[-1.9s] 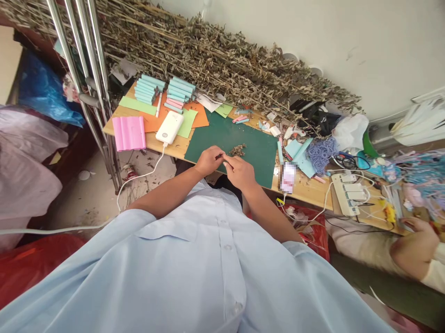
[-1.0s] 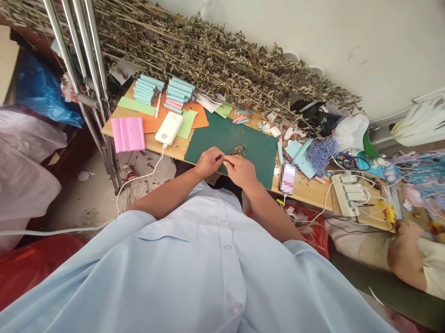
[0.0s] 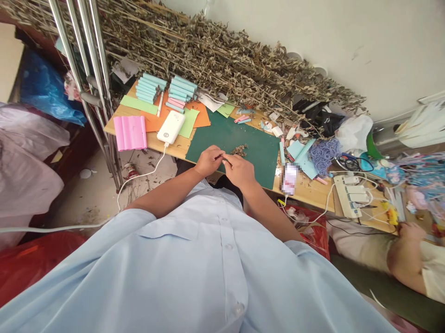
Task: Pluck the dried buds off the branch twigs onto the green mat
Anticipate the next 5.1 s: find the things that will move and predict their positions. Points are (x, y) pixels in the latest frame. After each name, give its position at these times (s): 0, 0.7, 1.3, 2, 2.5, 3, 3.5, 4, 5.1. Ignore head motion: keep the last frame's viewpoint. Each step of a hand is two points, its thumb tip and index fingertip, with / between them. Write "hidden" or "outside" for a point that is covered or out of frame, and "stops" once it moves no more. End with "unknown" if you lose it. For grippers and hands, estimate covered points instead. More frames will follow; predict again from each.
pink paper tube: (221, 155) (220, 155) (220, 156) (219, 156) (219, 157) (219, 155) (220, 152) (214, 145) (237, 161)
left hand: (222, 156)/(226, 156) (222, 156)/(221, 159) (220, 156)/(221, 158) (223, 156)/(222, 157) (220, 157)/(221, 158) (224, 157)/(221, 157) (222, 156)/(224, 151) (216, 149)/(218, 144) (244, 157)/(236, 156)
right hand: (225, 161)/(222, 155) (226, 163)/(223, 155) (225, 160)/(221, 156) (225, 163)/(222, 155) (223, 161)/(219, 156) (228, 163)/(225, 156) (237, 166)/(233, 160) (255, 162)/(252, 157) (249, 171)/(243, 165)

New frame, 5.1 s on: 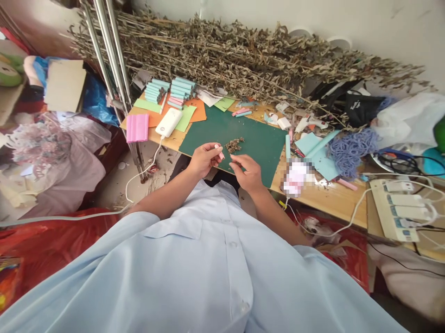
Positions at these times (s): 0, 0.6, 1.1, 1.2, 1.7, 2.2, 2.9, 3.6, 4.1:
pink paper tube: (220, 153) (228, 157) (229, 154) (229, 154) (228, 155) (231, 161) (217, 167) (211, 163) (210, 163)
left hand: (224, 148)/(221, 148) (234, 152)/(228, 158) (232, 148)/(228, 155) (232, 149)/(228, 155) (230, 149)/(227, 155) (235, 154)/(232, 158) (216, 163)/(221, 163) (209, 159)/(211, 161) (207, 158)/(213, 162)
right hand: (232, 164)/(229, 157) (235, 166)/(229, 163) (239, 169)/(235, 155) (239, 170)/(234, 157) (233, 172)/(229, 158) (226, 168)/(235, 146) (210, 173)/(222, 143) (206, 169)/(213, 140) (203, 170)/(211, 141)

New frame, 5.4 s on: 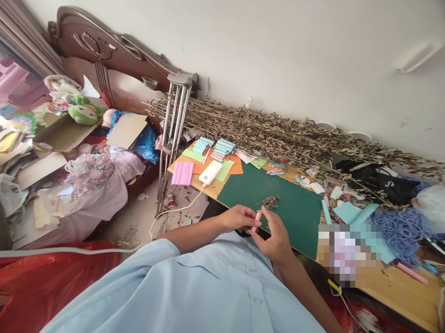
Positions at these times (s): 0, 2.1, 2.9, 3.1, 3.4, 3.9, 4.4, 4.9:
pink paper tube: (257, 220) (201, 146) stops
light blue paper tube: (277, 166) (277, 166) (277, 166) (277, 166) (277, 166) (277, 169) (282, 179) (262, 208)
left hand: (267, 226)/(258, 227) (194, 146)/(197, 143) (249, 195)/(252, 194) (253, 199)/(255, 199) (255, 201)/(257, 203) (254, 200)/(256, 203) (254, 200)/(256, 202) (258, 207)/(261, 200)
right hand: (253, 228)/(263, 208) (272, 217)/(277, 209) (276, 213)/(277, 208) (281, 210)/(282, 206) (285, 190)/(283, 185) (281, 179)/(279, 168) (286, 183)/(282, 175) (264, 210)/(261, 199)

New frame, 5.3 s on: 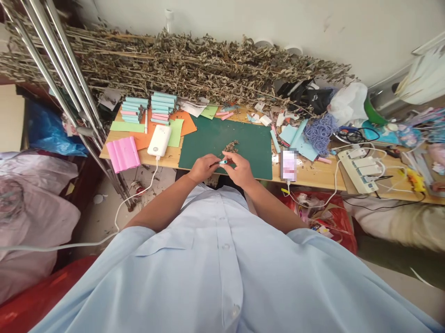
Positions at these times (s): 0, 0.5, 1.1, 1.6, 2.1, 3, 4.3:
light blue paper tube: (223, 162) (221, 161) (218, 164) (218, 164) (216, 155) stops
right hand: (222, 163)/(221, 152) (223, 162)/(224, 160) (221, 167)/(220, 167) (220, 167)/(217, 167) (232, 160)/(229, 160) (235, 157)/(231, 155) (234, 161)/(232, 160)

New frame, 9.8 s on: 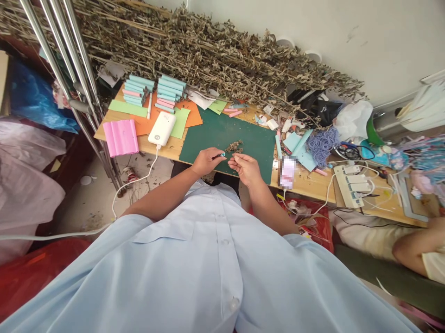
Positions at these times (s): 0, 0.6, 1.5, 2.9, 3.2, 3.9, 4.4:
right hand: (233, 155)/(234, 155) (233, 153)/(236, 154) (226, 155)/(227, 156) (225, 158)/(220, 157) (225, 161)/(220, 152) (227, 157)/(221, 158) (228, 158)/(220, 154)

